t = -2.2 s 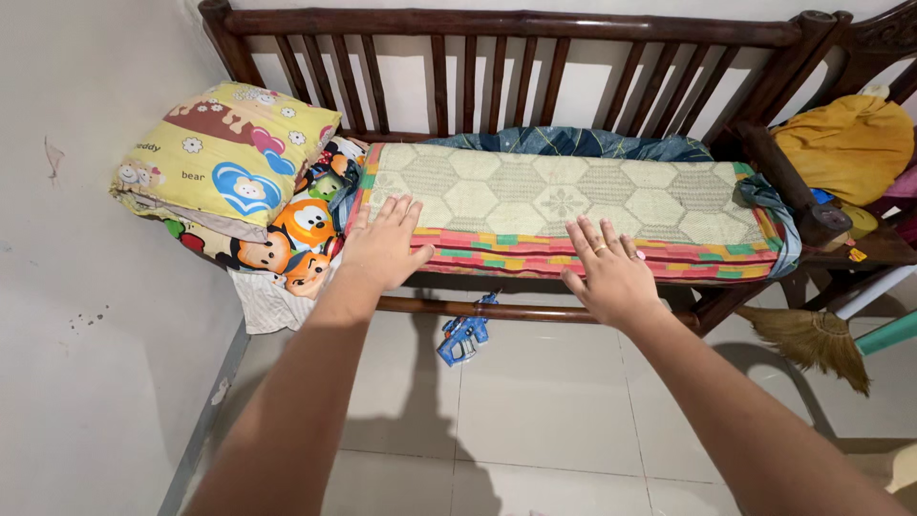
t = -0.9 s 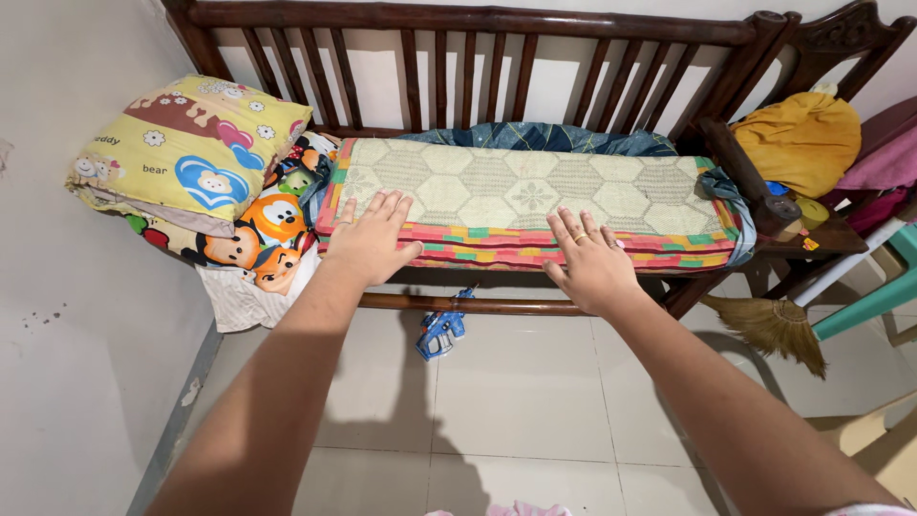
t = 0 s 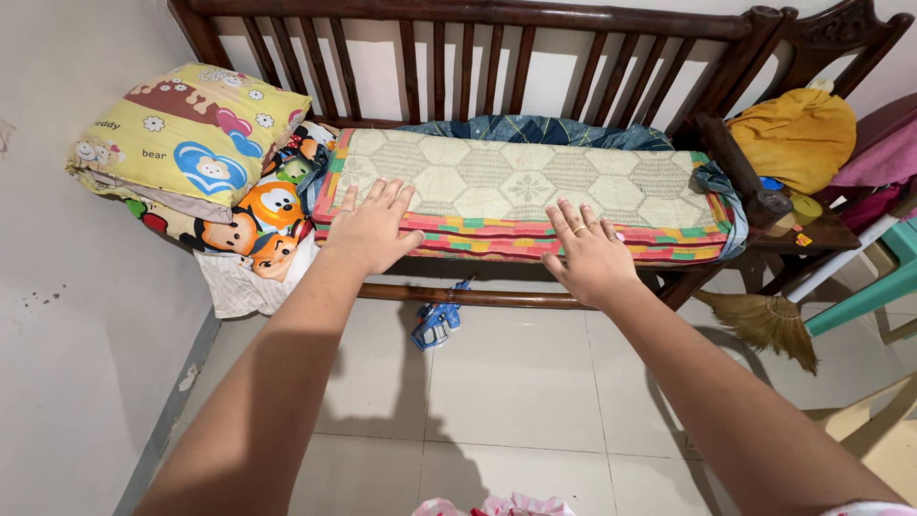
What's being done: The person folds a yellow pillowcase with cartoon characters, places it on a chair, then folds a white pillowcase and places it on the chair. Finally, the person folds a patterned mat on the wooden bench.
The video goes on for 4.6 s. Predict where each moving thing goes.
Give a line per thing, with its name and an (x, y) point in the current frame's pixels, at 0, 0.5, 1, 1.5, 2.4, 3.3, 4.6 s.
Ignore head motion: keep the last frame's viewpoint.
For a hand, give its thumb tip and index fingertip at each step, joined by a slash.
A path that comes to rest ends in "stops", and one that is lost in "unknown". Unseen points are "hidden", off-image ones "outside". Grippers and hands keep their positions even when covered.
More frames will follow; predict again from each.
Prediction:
left hand: (419, 238)/(406, 186) (419, 238)/(409, 185) (422, 237)/(413, 183) (423, 239)/(414, 185) (421, 238)/(411, 185) (340, 224)/(329, 187) (196, 176)/(187, 154)
right hand: (545, 257)/(551, 207) (544, 254)/(553, 207) (544, 255)/(554, 206) (545, 254)/(553, 204) (544, 251)/(552, 202) (428, 240)/(427, 201) (267, 183)/(263, 164)

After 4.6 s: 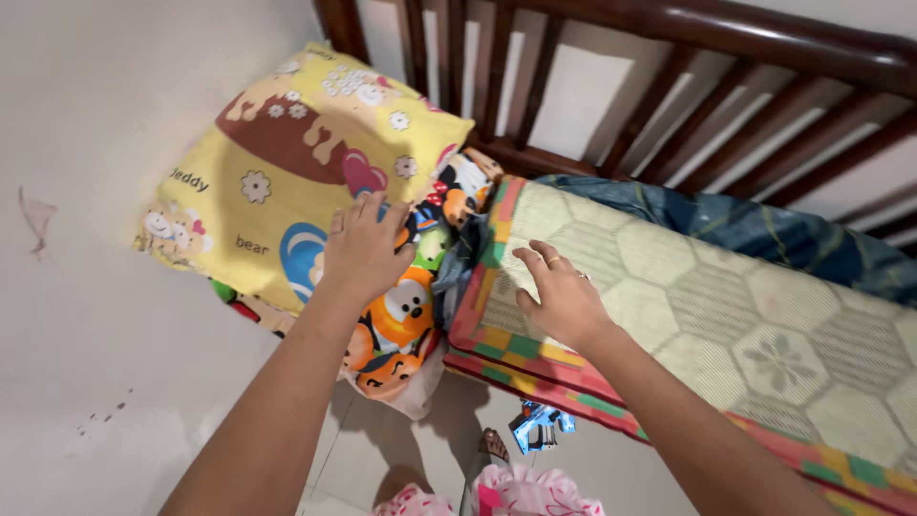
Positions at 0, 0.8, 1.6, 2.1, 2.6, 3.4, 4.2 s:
yellow teddy bear pillow: (301, 175) (371, 232) (370, 227) (374, 160) (448, 136) (460, 221) (386, 203)
left hand: (408, 249)/(402, 204) (343, 220)/(322, 183) (365, 212)/(339, 206) (407, 109)/(415, 98) (468, 45)/(473, 45) (472, 182)/(484, 162) (403, 187)/(423, 158)
right hand: (521, 297)/(518, 254) (424, 301)/(446, 270) (413, 313)/(439, 290) (383, 172)/(415, 109) (597, 226)/(616, 217) (504, 211)/(521, 160) (432, 255)/(451, 237)

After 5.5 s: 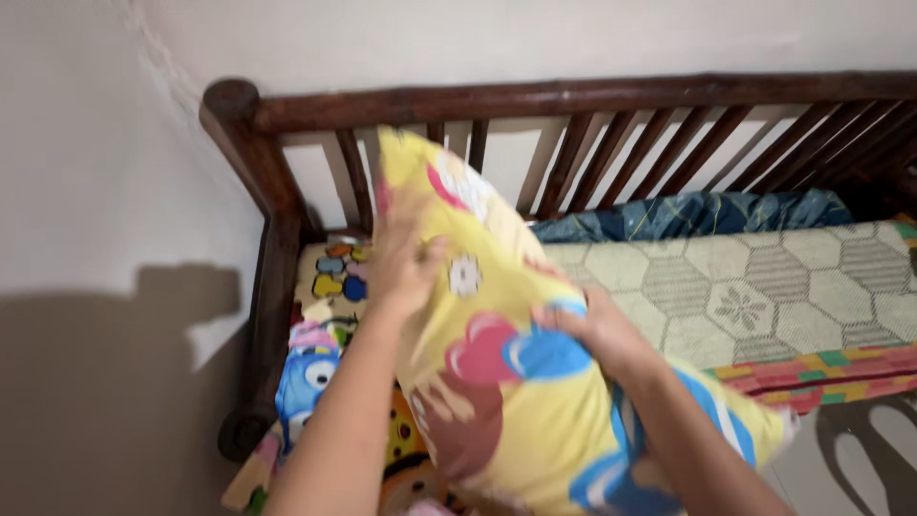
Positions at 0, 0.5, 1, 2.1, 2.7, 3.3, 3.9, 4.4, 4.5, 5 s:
yellow teddy bear pillow: (523, 351) (586, 346) (557, 335) (497, 343) (514, 342) (471, 348) (487, 353) (488, 346) (486, 350) (487, 370)
left hand: (449, 238)/(425, 200) (551, 224)/(534, 232) (609, 209)/(595, 206) (462, 186)/(468, 215) (437, 205)/(462, 232) (417, 380)/(396, 327) (401, 368)/(371, 335) (419, 360)/(413, 287) (425, 348)/(416, 284) (438, 295)/(427, 266)
right hand: (537, 310)/(533, 302) (652, 289)/(653, 282) (671, 322)/(665, 300) (538, 278)/(564, 218) (447, 464)/(466, 354) (482, 384)/(470, 335) (381, 348)/(386, 305) (559, 389)/(577, 361) (494, 363)/(508, 327) (608, 460)/(622, 438)

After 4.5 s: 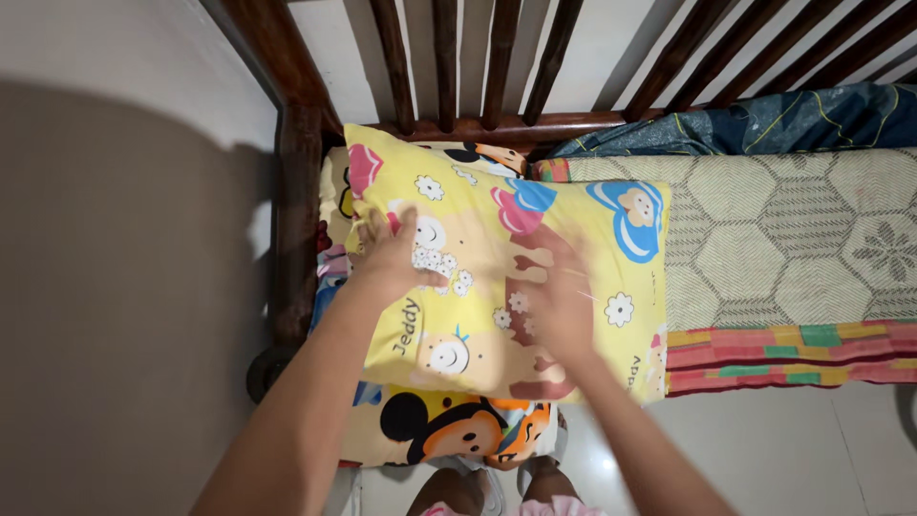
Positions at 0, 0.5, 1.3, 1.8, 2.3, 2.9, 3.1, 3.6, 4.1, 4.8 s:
yellow teddy bear pillow: (509, 280) (513, 304) (492, 318) (475, 314) (578, 74) (404, 306) (421, 312) (462, 298) (412, 301) (402, 330)
left hand: (436, 297)/(411, 206) (446, 219)/(423, 176) (429, 244)/(384, 194) (421, 230)/(407, 248) (642, 163)/(629, 94) (330, 327)/(322, 290) (324, 285)/(308, 244) (340, 251)/(322, 214) (237, 421)/(217, 407) (300, 314)/(245, 290)
right hand: (535, 308)/(550, 256) (670, 398)/(684, 369) (563, 300)/(567, 262) (567, 305)/(573, 296) (654, 146)/(593, 151) (542, 172)/(546, 136) (515, 141)/(530, 92) (423, 316)/(405, 295) (537, 318)/(523, 269) (526, 264)/(515, 234)

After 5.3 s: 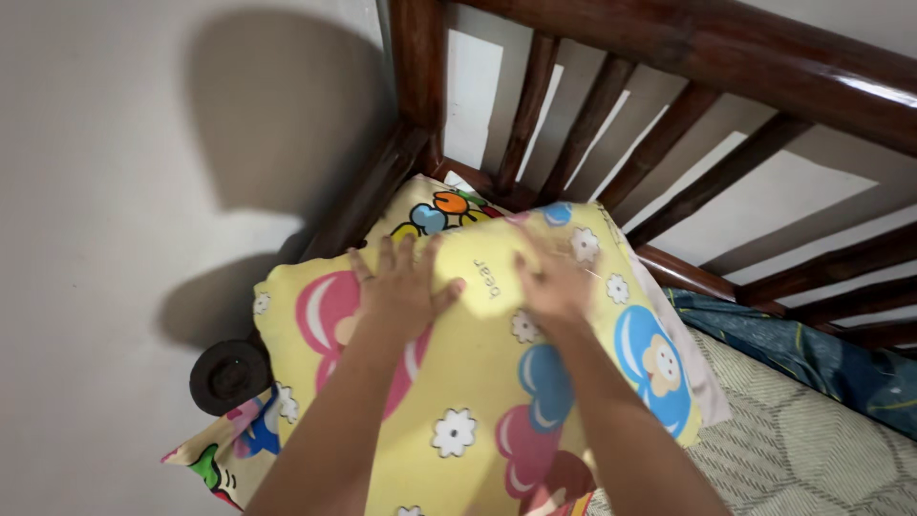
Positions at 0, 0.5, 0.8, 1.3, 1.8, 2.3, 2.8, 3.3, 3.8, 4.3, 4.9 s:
yellow teddy bear pillow: (480, 365) (480, 382) (496, 405) (506, 441) outside outside stops
left hand: (460, 284)/(431, 235) (480, 297)/(419, 258) (499, 328)/(439, 300) (563, 379)/(517, 365) (737, 512)/(722, 460) outside unknown
right hand: (521, 259)/(529, 225) (583, 297)/(606, 260) (593, 448)/(615, 414) outside/(693, 458) outside outside unknown

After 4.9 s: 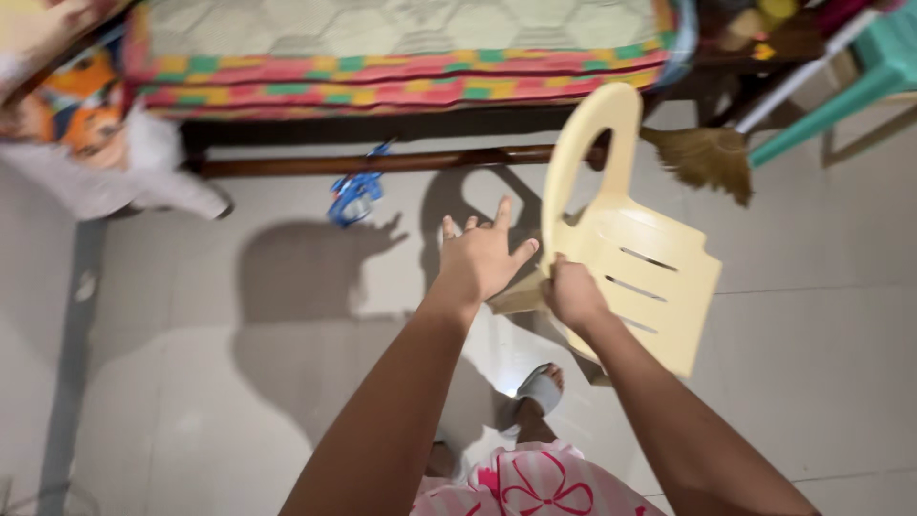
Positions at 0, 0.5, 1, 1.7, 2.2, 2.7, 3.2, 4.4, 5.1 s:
yellow teddy bear pillow: (36, 26) (36, 26) (36, 26) (36, 26) (36, 26) (36, 26) (36, 26) outside outside
cream plastic chair: (623, 251) (308, 207) (203, 195) (151, 199) (57, 176) (44, 135) (24, 114) stops
left hand: (532, 246)/(502, 196) (227, 223)/(187, 170) (174, 191)/(135, 134) (118, 196)/(90, 138) (48, 154)/(26, 112) outside (54, 75)/(53, 36) (183, 23)/outside (188, 27)/outside
right hand: (548, 283)/(556, 274) (243, 272)/(253, 269) (187, 174)/(152, 127) (160, 139)/(140, 125) (60, 114)/(13, 91) (162, 89)/(126, 50) (200, 88)/(145, 40) (290, 13)/(301, 7) outside

